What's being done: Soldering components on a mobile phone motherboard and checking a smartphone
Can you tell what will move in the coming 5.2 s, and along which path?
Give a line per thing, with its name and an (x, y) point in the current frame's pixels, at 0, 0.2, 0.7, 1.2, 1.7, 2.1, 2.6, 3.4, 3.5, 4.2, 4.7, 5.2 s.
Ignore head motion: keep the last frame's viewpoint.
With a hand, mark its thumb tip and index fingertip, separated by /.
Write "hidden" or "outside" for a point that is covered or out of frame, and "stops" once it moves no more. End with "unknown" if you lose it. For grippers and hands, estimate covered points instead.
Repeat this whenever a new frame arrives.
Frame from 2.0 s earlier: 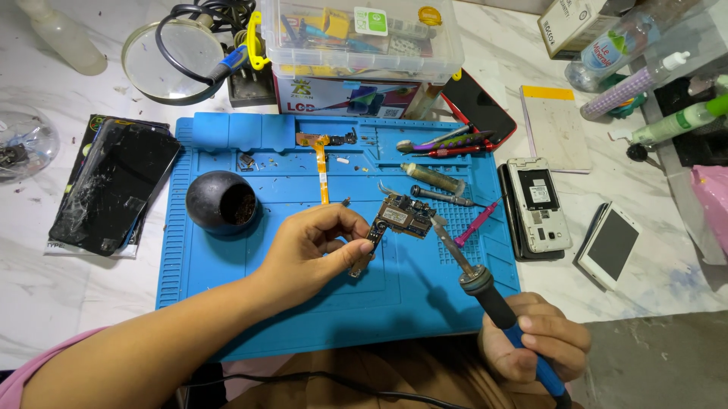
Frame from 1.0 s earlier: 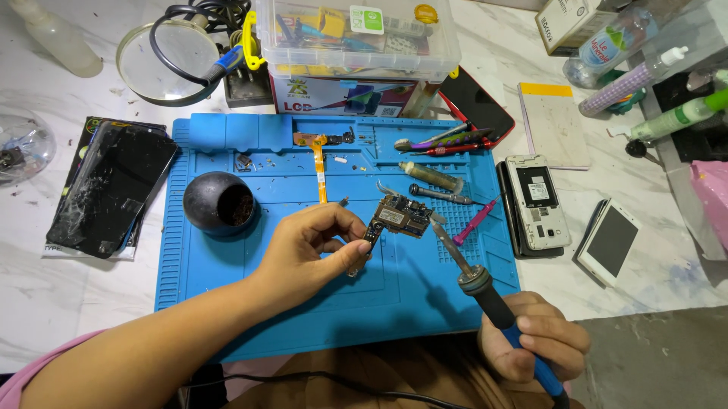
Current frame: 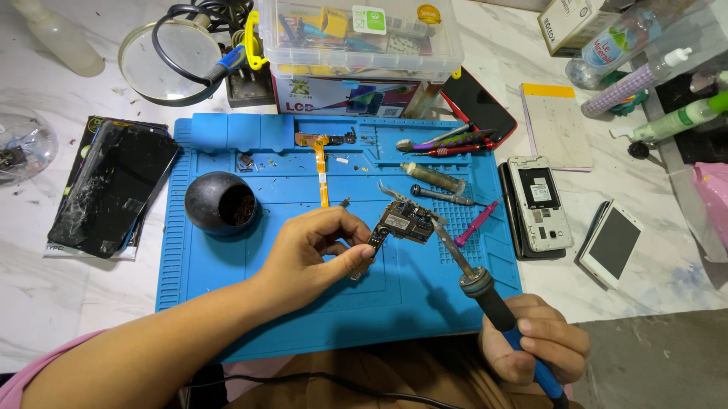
blue-handled soldering iron: (496, 309) (494, 309) (492, 308) (494, 308) (493, 304) (492, 306) (493, 306) (482, 308) (481, 308) (484, 311) (478, 310) (475, 299)
right hand: (535, 362)/(529, 343) (534, 361)/(527, 343) (533, 363)/(525, 343) (534, 360)/(527, 342) (531, 353)/(525, 337) (531, 357)/(524, 339) (531, 356)/(525, 337) (513, 359)/(510, 342) (508, 358)/(506, 342) (511, 371)/(511, 346) (510, 364)/(506, 344) (504, 349)/(502, 334)

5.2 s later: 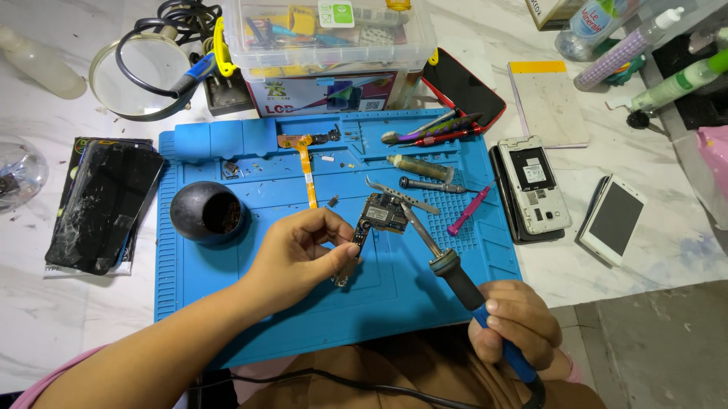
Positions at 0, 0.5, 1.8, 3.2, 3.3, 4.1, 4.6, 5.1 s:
phone motherboard: (379, 216) (382, 220) (368, 204) (383, 214) (385, 214) (379, 220) (375, 228) (375, 228)
blue-handled soldering iron: (465, 289) (471, 298) (472, 280) (461, 299) (460, 296) (464, 282) (405, 227) (355, 204)
left hand: (356, 250)/(348, 244) (356, 250)/(350, 244) (350, 238)/(343, 231) (360, 242)/(350, 240) (360, 241)/(352, 240) (352, 245)/(346, 231) (389, 324)/(399, 313) (377, 294)/(379, 290)
right hand: (496, 337)/(495, 322) (501, 351)/(500, 333) (490, 330)/(485, 314) (482, 344)/(484, 333) (480, 342)/(484, 331) (464, 326)/(477, 326) (396, 299)/(384, 271) (476, 159)/(470, 132)

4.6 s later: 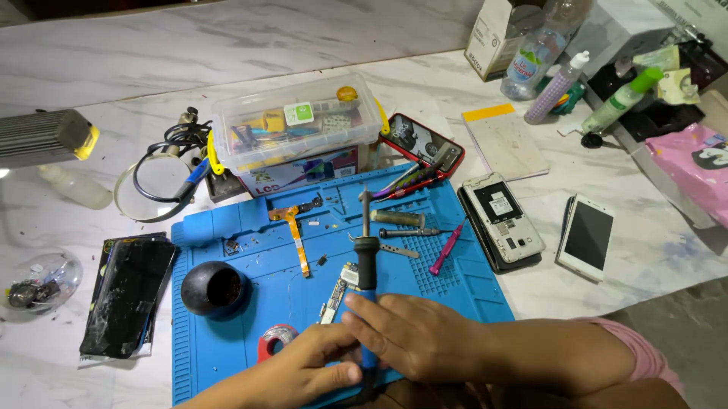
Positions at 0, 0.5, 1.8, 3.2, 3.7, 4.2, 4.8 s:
blue-handled soldering iron: (367, 278) (325, 264) (317, 263) (320, 265) (322, 263) (327, 255) (325, 254)
left hand: (358, 369)/(377, 358) (352, 342)/(358, 338) (345, 340)/(352, 335) (346, 338)/(352, 333) (345, 337)/(353, 327) (332, 329)/(346, 321) (327, 329)/(340, 323)
right hand: (368, 344)/(350, 321) (423, 209)/(409, 190) (429, 136)/(426, 122) (433, 139)/(430, 135) (425, 151)/(434, 132) (433, 140)/(432, 132) (438, 133)/(432, 133)

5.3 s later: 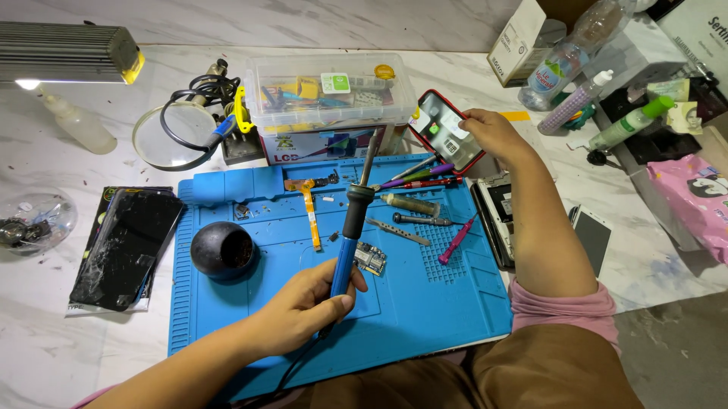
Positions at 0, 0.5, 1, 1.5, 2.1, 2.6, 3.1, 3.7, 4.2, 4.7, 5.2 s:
blue-handled soldering iron: (353, 227) (351, 228) (352, 229) (353, 226) (349, 227) (316, 200) (306, 191) (306, 195) (306, 194) (318, 197) (319, 200)
smartphone in red case: (447, 132) (445, 132) (446, 132) (445, 130) (485, 80) (463, 125) (396, 227) (393, 232) (387, 237) (393, 260) (390, 264)
left hand: (350, 299)/(362, 293) (349, 300)/(361, 294) (348, 301)/(361, 294) (350, 296)/(362, 291) (347, 297)/(358, 291) (333, 265)/(338, 261) (335, 253)/(331, 253) (332, 248)/(330, 251) (338, 259)/(331, 250) (345, 264)/(338, 256) (347, 267)/(339, 259)
right hand: (463, 124)/(454, 123) (438, 121)/(464, 130) (447, 99)/(464, 132) (462, 109)/(453, 120) (516, 80)/(498, 77) (535, 148)/(474, 101) (437, 245)/(414, 188) (443, 260)/(402, 194) (408, 306)/(403, 206) (415, 248)/(398, 217) (408, 265)/(391, 226)

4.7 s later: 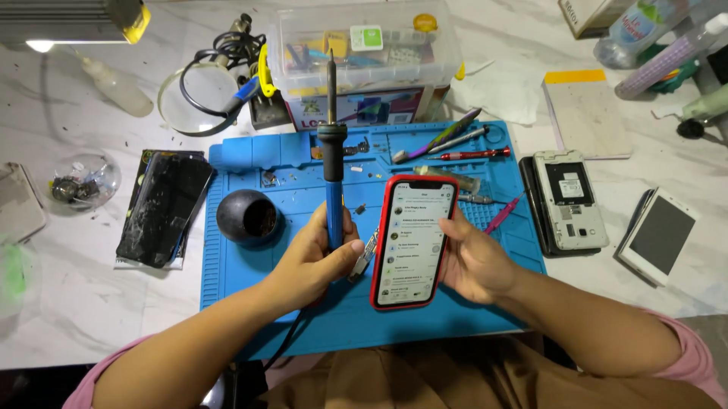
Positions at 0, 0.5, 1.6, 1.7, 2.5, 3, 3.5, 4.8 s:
smartphone in red case: (414, 241) (410, 245) (411, 245) (410, 246) (410, 252) (412, 252) (412, 252) (413, 220)
right hand: (439, 229)/(423, 194) (430, 247)/(415, 204) (442, 217)/(412, 204) (442, 217)/(412, 205) (445, 221)/(409, 216) (442, 221)/(413, 214) (438, 224)/(414, 211) (430, 281)/(432, 186)

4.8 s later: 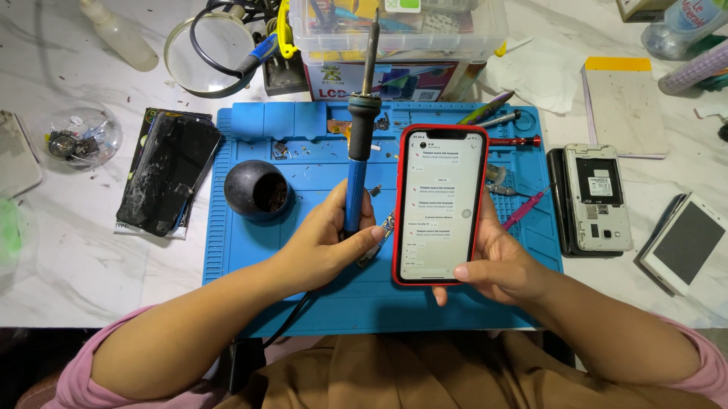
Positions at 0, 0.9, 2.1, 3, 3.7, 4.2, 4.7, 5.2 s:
blue-handled soldering iron: (359, 149) (362, 149) (362, 150) (355, 145) (353, 139) (330, 128) stops
smartphone in red case: (439, 206) (439, 205) (439, 205) (443, 206) (477, 206) (432, 243) (421, 265) (423, 259)
left hand: (382, 232)/(366, 221) (382, 233)/(365, 224) (383, 234)/(366, 224) (379, 227)/(364, 217) (378, 223)/(363, 212) (370, 209)/(354, 197) (379, 217)/(357, 202) (374, 212)/(357, 198)
right hand: (452, 273)/(462, 170) (452, 272)/(463, 166) (453, 272)/(459, 169) (484, 261)/(458, 172) (543, 187)/(444, 171) (488, 271)/(424, 188) (476, 302)/(396, 219) (475, 293)/(400, 215)

